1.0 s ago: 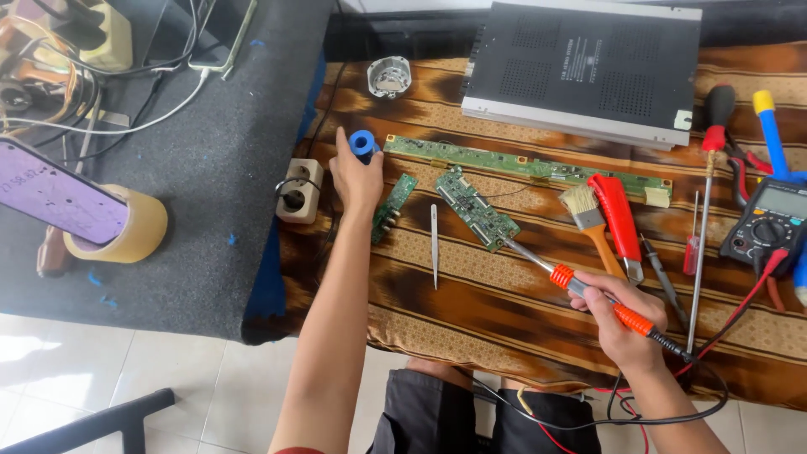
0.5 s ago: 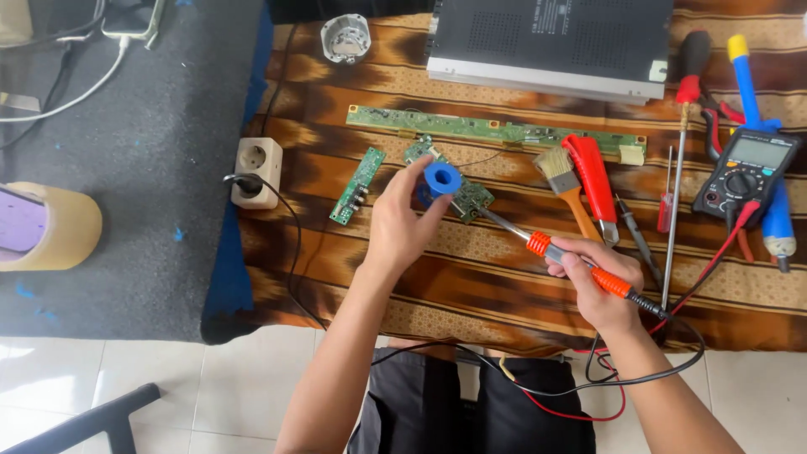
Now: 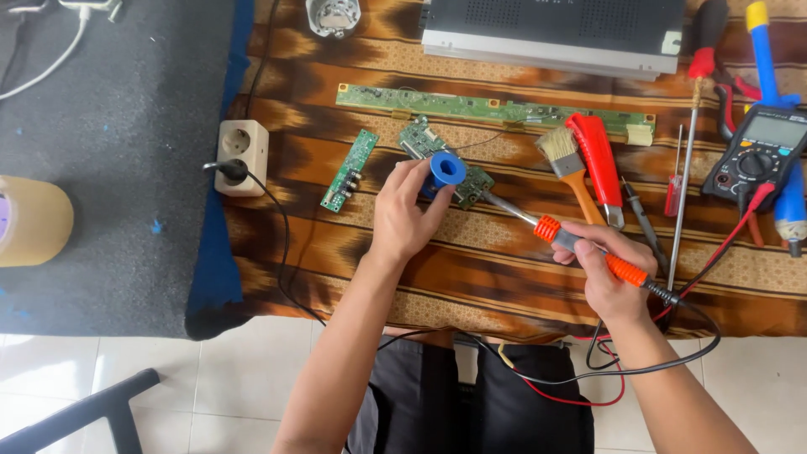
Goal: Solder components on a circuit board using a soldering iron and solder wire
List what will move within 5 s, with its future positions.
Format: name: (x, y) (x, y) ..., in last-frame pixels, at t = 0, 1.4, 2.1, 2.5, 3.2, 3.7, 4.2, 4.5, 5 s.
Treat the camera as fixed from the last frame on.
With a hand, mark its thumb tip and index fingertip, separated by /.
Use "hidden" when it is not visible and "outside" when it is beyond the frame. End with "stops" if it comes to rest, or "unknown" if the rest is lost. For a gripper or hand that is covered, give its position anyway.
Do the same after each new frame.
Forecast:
right hand: (578, 239)/(566, 229) (572, 242)/(560, 228) (571, 241)/(560, 229) (576, 240)/(563, 227) (573, 241)/(560, 228) (572, 241)/(559, 228) (573, 241)/(561, 228) (574, 244)/(560, 231) (564, 249)/(555, 234)

